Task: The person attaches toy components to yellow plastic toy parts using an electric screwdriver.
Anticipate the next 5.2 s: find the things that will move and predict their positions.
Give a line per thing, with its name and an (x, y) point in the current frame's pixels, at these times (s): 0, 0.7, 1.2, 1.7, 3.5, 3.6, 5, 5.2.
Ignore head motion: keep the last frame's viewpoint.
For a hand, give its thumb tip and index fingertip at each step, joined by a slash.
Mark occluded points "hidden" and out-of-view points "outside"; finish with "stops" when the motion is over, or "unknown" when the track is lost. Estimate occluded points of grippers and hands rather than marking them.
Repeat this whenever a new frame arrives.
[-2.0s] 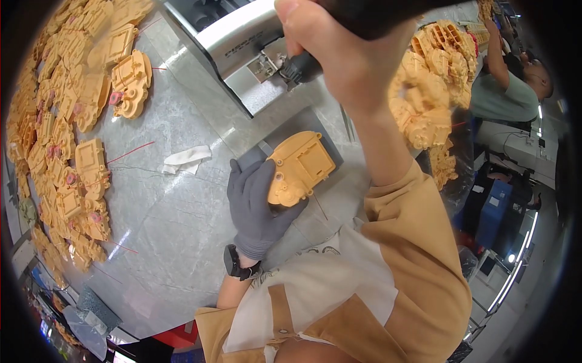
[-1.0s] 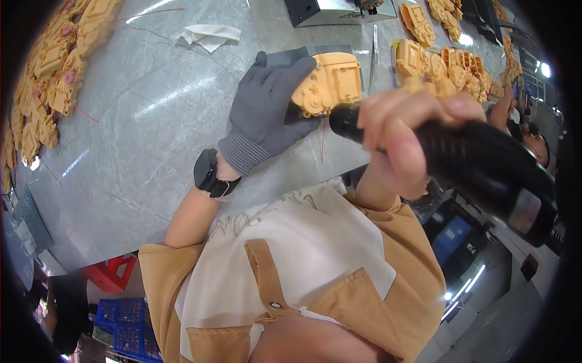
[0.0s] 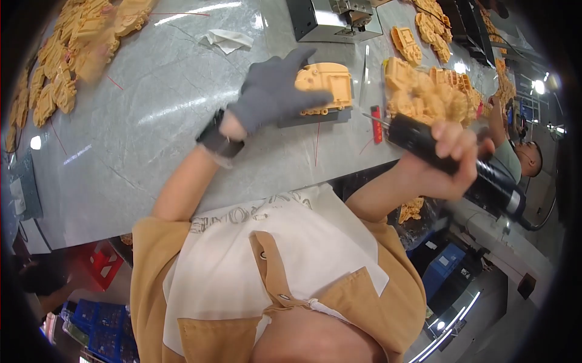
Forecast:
black electric screwdriver: (455, 163) (445, 130) (441, 166) (438, 168) (447, 89) (449, 99) (433, 113) (427, 75)
yellow plastic toy part: (94, 59) (94, 59) (58, 85) (336, 104) (307, 89) (308, 85) stops
left hand: (317, 97)/(304, 53) (90, 178)/(64, 189) (85, 71)/(52, 71) (324, 127)/(361, 89) (294, 122)/(289, 66) (296, 119)/(290, 63) (298, 113)/(296, 55) (300, 114)/(295, 56)
right hand: (470, 160)/(495, 140) (441, 116)/(454, 91) (439, 149)/(453, 137) (437, 150)/(455, 141) (418, 60)/(449, 43) (418, 68)/(451, 49) (392, 71)/(443, 47) (378, 41)/(430, 23)

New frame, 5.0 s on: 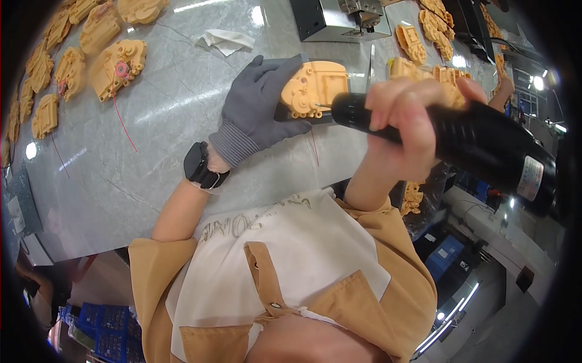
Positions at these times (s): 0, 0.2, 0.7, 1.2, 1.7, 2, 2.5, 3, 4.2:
black electric screwdriver: (450, 141) (447, 99) (425, 57) (419, 53) (398, 41) (420, 54) (450, 32) (430, 146) (454, 14)
left hand: (303, 121)/(301, 60) (305, 122)/(301, 62) (308, 122)/(303, 62) (307, 123)/(301, 63) (307, 122)/(303, 64) (304, 120)/(301, 63) (305, 131)/(313, 78) (307, 125)/(309, 66) (303, 126)/(306, 68)
right hand: (415, 97)/(464, 68) (401, 60)/(452, 40) (370, 24)/(417, 2) (371, 24)/outside (359, 27)/outside (381, 32)/(419, 12) (416, 7)/(447, 1) (387, 116)/(448, 89) outside

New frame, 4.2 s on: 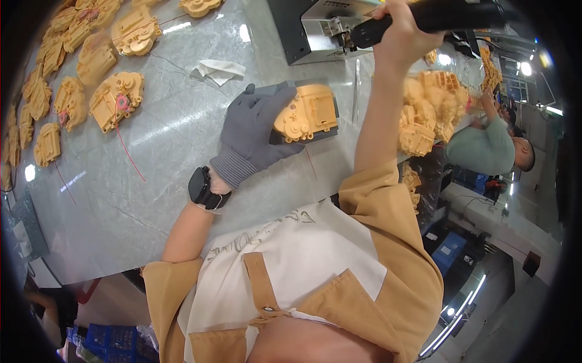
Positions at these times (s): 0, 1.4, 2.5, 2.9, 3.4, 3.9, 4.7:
black electric screwdriver: (427, 18) (415, 129) (405, 125) (413, 136) (425, 134) (447, 135) (444, 167)
yellow plastic toy part: (306, 113) (301, 112) (301, 111) (302, 111) (293, 106) (137, 307) hidden
yellow plastic toy part: (116, 100) (116, 100) (116, 100) (116, 100) (116, 100) (116, 100) (162, 107)
left hand: (293, 143)/(290, 89) (293, 143)/(292, 90) (293, 142)/(294, 88) (297, 142)/(293, 88) (292, 105)/(265, 74) (145, 306)/(140, 301) (199, 121)/(142, 71)
right hand: outside (383, 107)/(429, 82) (378, 113)/(414, 82) (366, 111)/(404, 85) (401, 114)/(424, 113) (444, 119)/(465, 100) (450, 156)/(467, 137)

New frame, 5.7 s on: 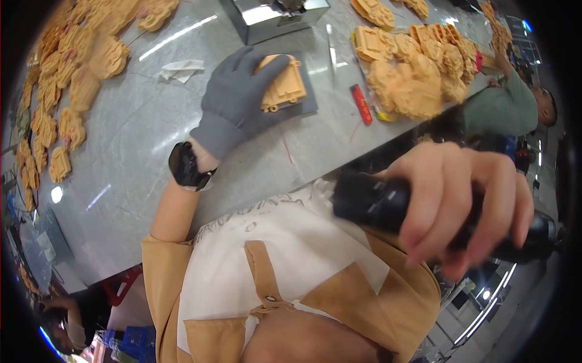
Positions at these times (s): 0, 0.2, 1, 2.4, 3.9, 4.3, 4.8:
black electric screwdriver: (441, 216) (408, 286) (381, 221) (322, 166) (244, 26) (268, 28) (270, 38)
yellow plastic toy part: (276, 83) (253, 92) (239, 96) (239, 96) (239, 101) (230, 104) (229, 103)
left hand: (286, 104)/(286, 58) (264, 112)/(257, 65) (248, 179)/(242, 148) (256, 170)/(253, 158) (247, 126)/(209, 82) (247, 127)/(206, 83) (219, 118)/(210, 109)
right hand: (450, 272)/(525, 234) (416, 328)/(454, 319) (394, 301)/(456, 284) (381, 223)/(385, 87) (192, 40)/outside (209, 27)/outside (245, 19)/outside

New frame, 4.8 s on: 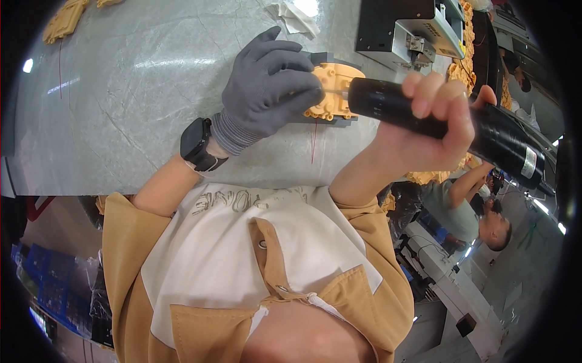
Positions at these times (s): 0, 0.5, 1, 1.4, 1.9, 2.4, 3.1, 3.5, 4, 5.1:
black electric screwdriver: (450, 120) (453, 121) (452, 120) (450, 119) (449, 119) (460, 113) (447, 87) (443, 95) (440, 89) (445, 93)
left hand: (308, 94)/(316, 84) (309, 95)/(319, 84) (309, 96)/(321, 84) (309, 98)/(322, 86) (312, 97)/(326, 82) (324, 117)/(323, 57) (319, 115)/(326, 57) (322, 113)/(327, 57) (322, 115)/(326, 58) (322, 114)/(333, 59)
right hand: (464, 110)/(494, 80) (468, 110)/(494, 83) (467, 109)/(492, 83) (464, 108)/(492, 85) (464, 106)/(490, 76) (438, 67)/(484, 61) (413, 44)/(467, 44) (436, 67)/(458, 51) (428, 73)/(448, 54) (429, 66)/(442, 54)

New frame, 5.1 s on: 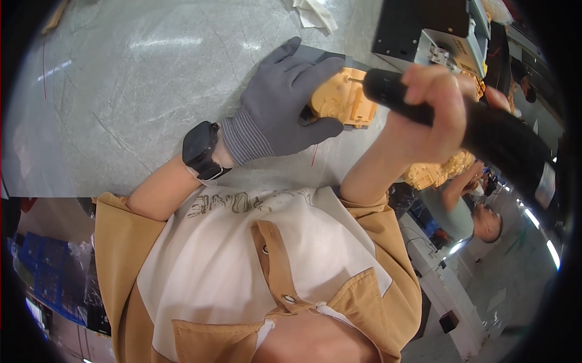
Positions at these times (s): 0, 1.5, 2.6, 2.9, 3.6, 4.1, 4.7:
black electric screwdriver: (464, 123) (451, 210) (508, 124) (485, 166) (461, 186) (460, 180) (459, 163)
yellow plastic toy part: (344, 97) (350, 98) (356, 100) (358, 101) (354, 99) stops
left hand: (326, 118)/(344, 61) (323, 119)/(355, 74) stops
right hand: (454, 92)/(468, 79) (435, 181)/(481, 165) (505, 92)/(518, 98) (480, 129)/(503, 132) (443, 152)/(476, 149) (437, 150)/(469, 149) (432, 138)/(467, 123)

